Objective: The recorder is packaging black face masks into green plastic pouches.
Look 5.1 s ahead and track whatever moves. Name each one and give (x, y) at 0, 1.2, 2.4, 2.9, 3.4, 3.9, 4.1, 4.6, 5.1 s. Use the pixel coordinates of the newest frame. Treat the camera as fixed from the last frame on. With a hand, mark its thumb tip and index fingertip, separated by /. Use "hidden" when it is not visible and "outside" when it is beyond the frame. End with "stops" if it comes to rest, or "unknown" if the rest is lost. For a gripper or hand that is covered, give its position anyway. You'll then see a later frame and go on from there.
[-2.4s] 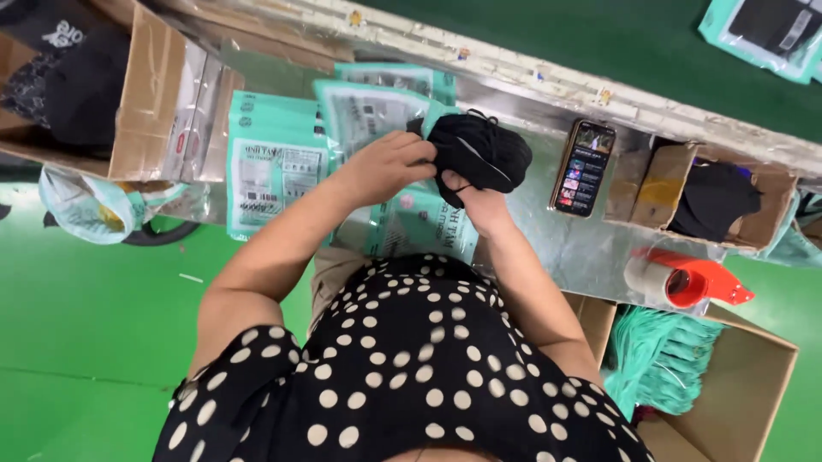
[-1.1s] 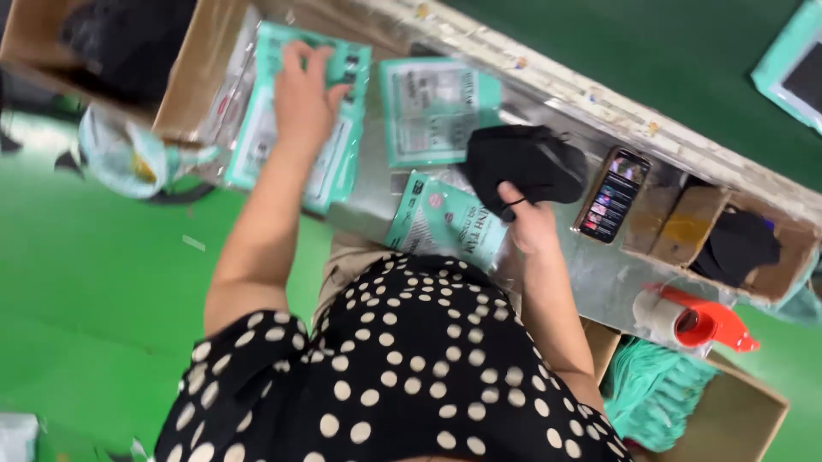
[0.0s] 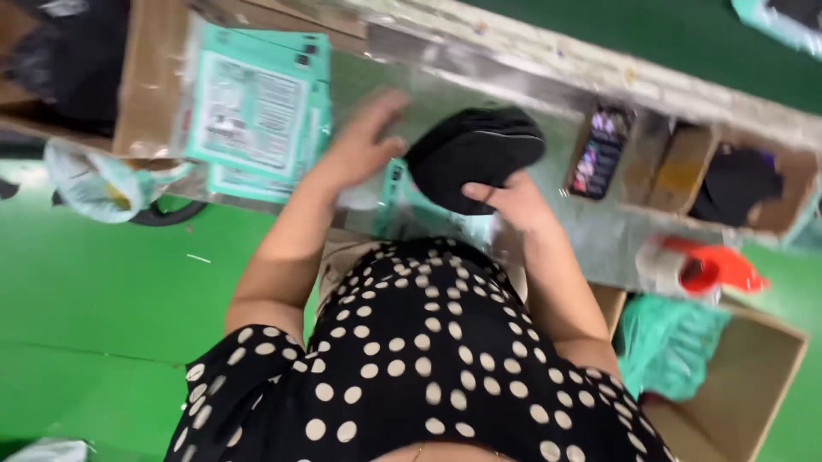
stack of black face masks: (473, 157) (512, 127) (530, 135) (519, 186) (466, 155) (484, 153) (481, 152) (495, 142) (454, 139)
green plastic pouch: (254, 109) (254, 109) (254, 109) (254, 109) (254, 109) (251, 103) (252, 108) (379, 115) (407, 172)
single black face mask: (74, 64) hidden (86, 67) (173, 20) hidden hidden hidden hidden hidden
left hand: (399, 144)/(391, 97) (468, 148)/(476, 116) (106, 89)/(67, 67) (214, 91)/(213, 82) (436, 168)/(446, 131) (292, 75)/(284, 57) (278, 81)/(261, 68) (403, 175)/(416, 168) (419, 117)/(413, 115)
right hand: (474, 190)/(478, 162) (782, 209)/(796, 202) (543, 171)/(586, 114) (516, 166)/(536, 129) (470, 169)/(503, 128) (475, 177)/(478, 155) (480, 177)/(472, 149) (461, 155)/(467, 144) (465, 178)/(468, 176)

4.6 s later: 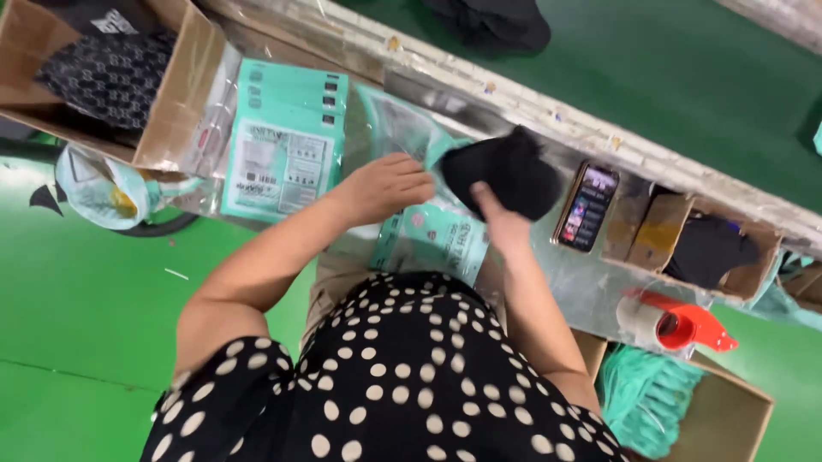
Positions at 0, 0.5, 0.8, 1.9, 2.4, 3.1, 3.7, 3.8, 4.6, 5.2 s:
stack of black face masks: (503, 175) (463, 168) (435, 192) (701, 108) (766, 86) stops
green plastic pouch: (401, 139) (418, 194) (432, 185) (696, 94) (774, 93) stops
green plastic pouch: (283, 154) (283, 154) (283, 154) (283, 154) (283, 154) (283, 154) (283, 154) (283, 154) (288, 146) (422, 123)
stack of black face masks: (495, 23) (495, 23) (495, 23) (514, 13) (542, 194) (506, 167) (482, 172) (477, 188) (481, 191) (505, 179)
left hand: (413, 197)/(428, 192) (434, 145)/(429, 142) (446, 150)/(445, 140) (507, 53)/(512, 1) (484, 199)/(531, 149) (464, 201)/(473, 130) (452, 179)/(466, 131) (458, 194)/(471, 143) (300, 112)/(285, 95) (416, 182)/(436, 173)
right hand: (468, 183)/(474, 174) (468, 205)/(471, 204) (457, 215)/(456, 202) (587, 187)/(573, 176) (529, 179)/(564, 153) (501, 181)/(517, 160) (475, 196)/(510, 155) (475, 189)/(498, 157) (474, 209)/(472, 191) (490, 194)/(499, 180)

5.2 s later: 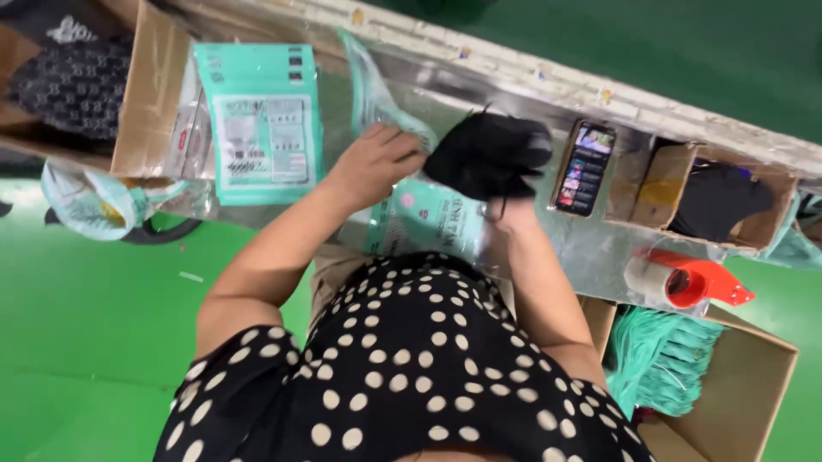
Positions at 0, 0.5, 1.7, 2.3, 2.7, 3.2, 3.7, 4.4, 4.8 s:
green plastic pouch: (383, 109) (414, 134) (474, 226) (621, 104) (721, 68) stops
stack of black face masks: (491, 157) (481, 169) (450, 216) (639, 107) (717, 73) stops
stack of black face masks: hidden outside outside outside (500, 77) (466, 153) (470, 176) (471, 169) (464, 185)
green plastic pouch: (263, 139) (263, 139) (263, 139) (263, 139) (263, 139) (263, 139) (255, 133) (267, 120) (291, 134)
left hand: (396, 170)/(415, 159) (413, 204)/(438, 192) (449, 177)/(447, 171) (444, 28)/outside (462, 86)/(488, 64) (439, 181)/(444, 112) (276, 93)/(258, 76) (265, 91)/(242, 73) (292, 105)/(287, 98)
right hand: (479, 173)/(487, 158) (460, 182)/(466, 163) (451, 184)/(455, 181) (586, 172)/(577, 154) (514, 169)/(570, 144) (450, 189)/(457, 164) (462, 186)/(465, 167) (476, 177)/(485, 162) (472, 178)/(478, 160)

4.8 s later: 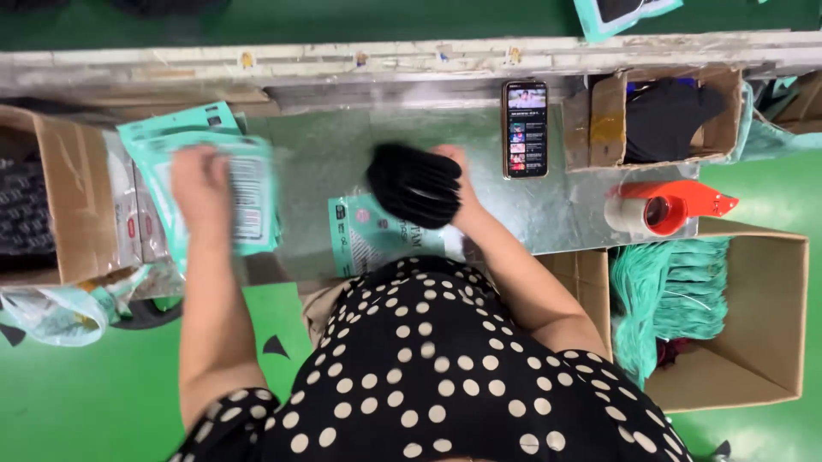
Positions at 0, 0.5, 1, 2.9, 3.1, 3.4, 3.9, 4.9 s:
stack of black face masks: (415, 185) (418, 165) (370, 204) outside hidden hidden hidden hidden
green plastic pouch: (225, 195) (298, 173) (357, 224) (640, 6) (640, 6) (640, 6) (640, 6) hidden
stack of black face masks: hidden hidden hidden hidden hidden (402, 169) (400, 201) (386, 191)
green plastic pouch: hidden (177, 190) (177, 190) (177, 190) (177, 190) (177, 190) (177, 190) (249, 169)
left hand: (230, 163)/(222, 159) (365, 209)/(375, 190) (357, 173)/(356, 176) unknown
right hand: (422, 175)/(424, 156) (396, 197)/(392, 177) (390, 219)/(387, 210) (453, 175)/(445, 169) (437, 178)/(450, 149) (410, 187)/(428, 134) (406, 196)/(405, 164) (392, 222)/(388, 181)

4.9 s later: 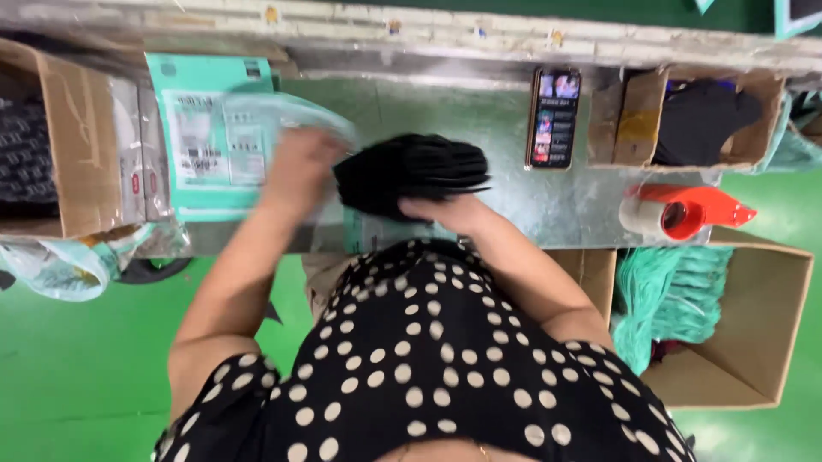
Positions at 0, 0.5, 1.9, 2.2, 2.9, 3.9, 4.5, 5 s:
stack of black face masks: (414, 175) (428, 171) (394, 221) (380, 214) outside stops
green plastic pouch: (280, 135) (393, 182) (401, 214) (393, 210) outside stops
stack of black face masks: hidden hidden hidden hidden hidden (416, 182) (433, 154) (430, 157)
green plastic pouch: hidden (220, 148) (220, 148) (220, 148) (220, 148) (220, 148) (236, 156) (321, 121)
left hand: (332, 160)/(338, 151) (380, 177)/(373, 154) (398, 193)/(395, 183) (386, 184)/(384, 176) unknown
right hand: (407, 209)/(408, 167) (404, 206)/(396, 182) (406, 195)/(404, 185) (411, 200)/(415, 193) (467, 167)/(489, 140) (419, 194)/(421, 151) (432, 174)/(443, 152) (437, 156)/(440, 144)

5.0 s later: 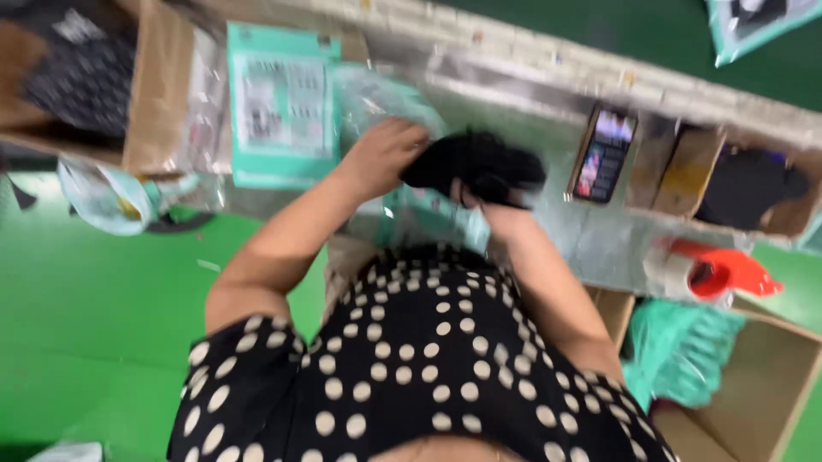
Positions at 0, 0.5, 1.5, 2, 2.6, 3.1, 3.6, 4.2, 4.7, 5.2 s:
stack of black face masks: (475, 167) (492, 171) (473, 207) (613, 96) (761, 86) stops
green plastic pouch: (383, 109) (421, 176) (457, 211) (606, 100) (741, 75) stops
stack of black face masks: hidden hidden hidden hidden (465, 101) (484, 163) (477, 181) (496, 161) (470, 166) (420, 198)
green plastic pouch: (283, 105) (283, 105) (283, 105) (283, 105) (283, 105) (283, 105) (288, 124) (404, 118) (432, 194) (428, 195)
left hand: (400, 160)/(413, 147) (444, 168)/(444, 145) (457, 177)/(455, 171) (389, 20)/outside (425, 117)/(460, 105) (453, 212)/(464, 122) (299, 70)/(292, 57) (412, 185)/(422, 178) (430, 154)/(425, 143) (448, 152)/(444, 152)
right hand: (478, 168)/(483, 156) (453, 198)/(457, 171) (461, 186)/(461, 179) (599, 161)/(591, 150) (481, 175)/(529, 138) (459, 199)/(492, 150) (479, 194)/(484, 172) (463, 185)/(465, 173) (475, 188)/(471, 170) (457, 213)/(450, 200)

